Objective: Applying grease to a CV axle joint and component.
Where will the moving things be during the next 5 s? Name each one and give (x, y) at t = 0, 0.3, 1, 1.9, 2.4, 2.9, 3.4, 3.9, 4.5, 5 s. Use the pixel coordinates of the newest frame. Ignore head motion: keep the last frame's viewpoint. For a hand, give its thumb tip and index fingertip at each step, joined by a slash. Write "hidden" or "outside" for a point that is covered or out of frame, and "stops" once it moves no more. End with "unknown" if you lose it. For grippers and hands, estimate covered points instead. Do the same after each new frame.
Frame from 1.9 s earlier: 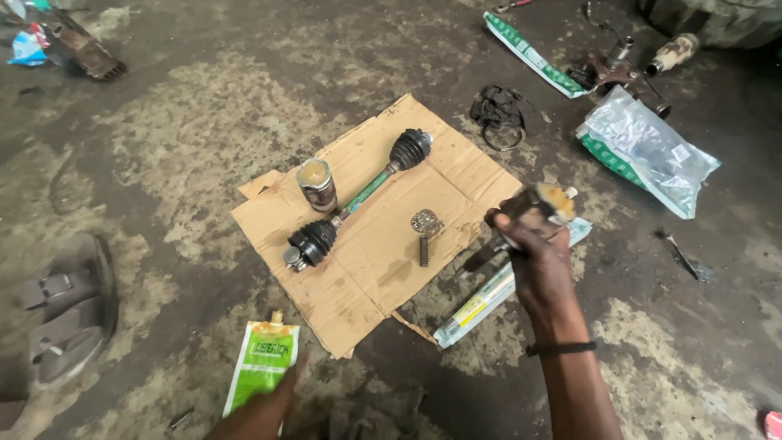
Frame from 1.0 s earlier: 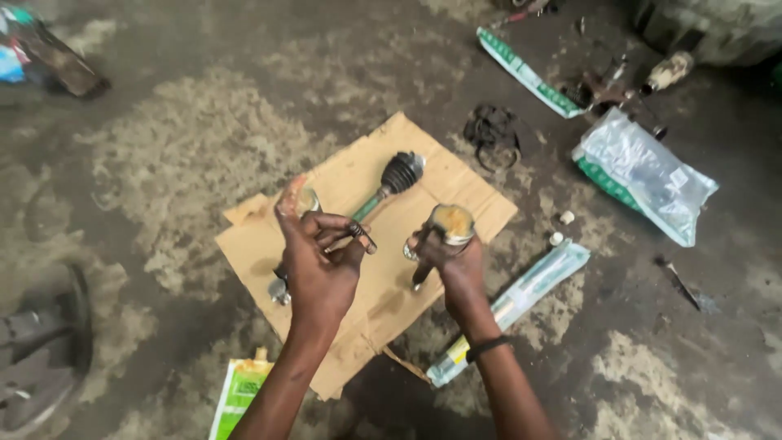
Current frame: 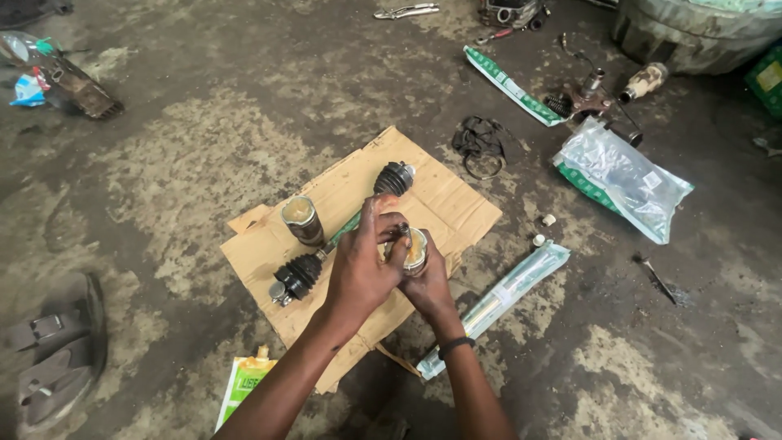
left hand: (402, 239)/(392, 196) (404, 246)/(400, 201) (401, 263)/(402, 224) (414, 292)/(412, 255) (406, 294)/(417, 254) (391, 300)/(408, 245) (396, 289)/(412, 238) (392, 299)/(420, 254) (403, 299)/(414, 263) (405, 293)/(412, 259)
right hand: (383, 268)/(399, 238) (386, 258)/(397, 236) (385, 262)/(397, 240) (392, 271)/(406, 244) (393, 274)/(409, 242) (388, 280)/(404, 248) (383, 283)/(401, 248) (391, 281)/(406, 246) stops

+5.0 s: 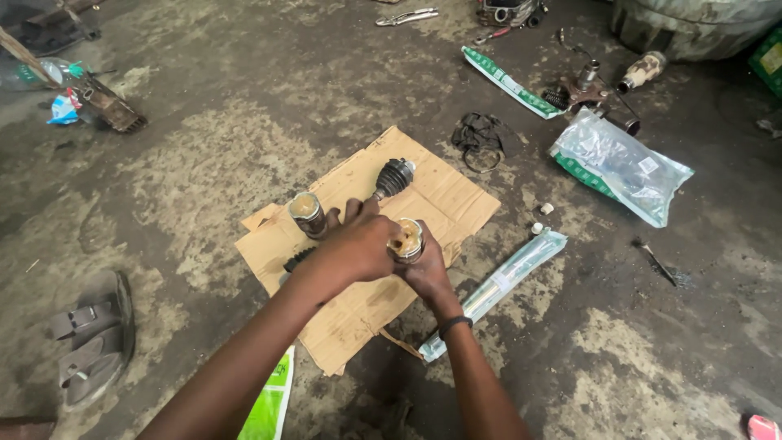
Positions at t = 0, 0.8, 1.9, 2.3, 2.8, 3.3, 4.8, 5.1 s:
grease-filled metal CV joint housing: (407, 241) (409, 241) (390, 242) (396, 238) (399, 235) (402, 236) (394, 241) (393, 245)
left hand: (391, 272)/(399, 242) (394, 271)/(394, 244) (377, 259)/(383, 210) (388, 280)/(382, 209) (375, 287)/(376, 224) (375, 271)/(381, 220) (386, 301)/(386, 226) (371, 310)/(388, 238)

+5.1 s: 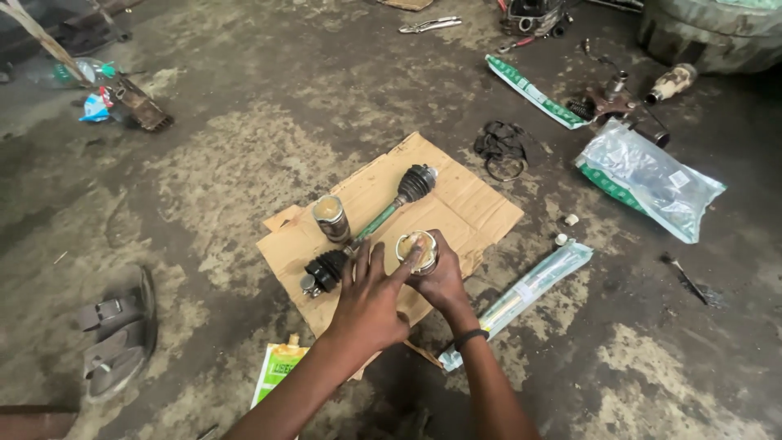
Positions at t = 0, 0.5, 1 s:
left hand: (397, 319)/(416, 246) (380, 270)/(433, 227) (372, 280)/(416, 239)

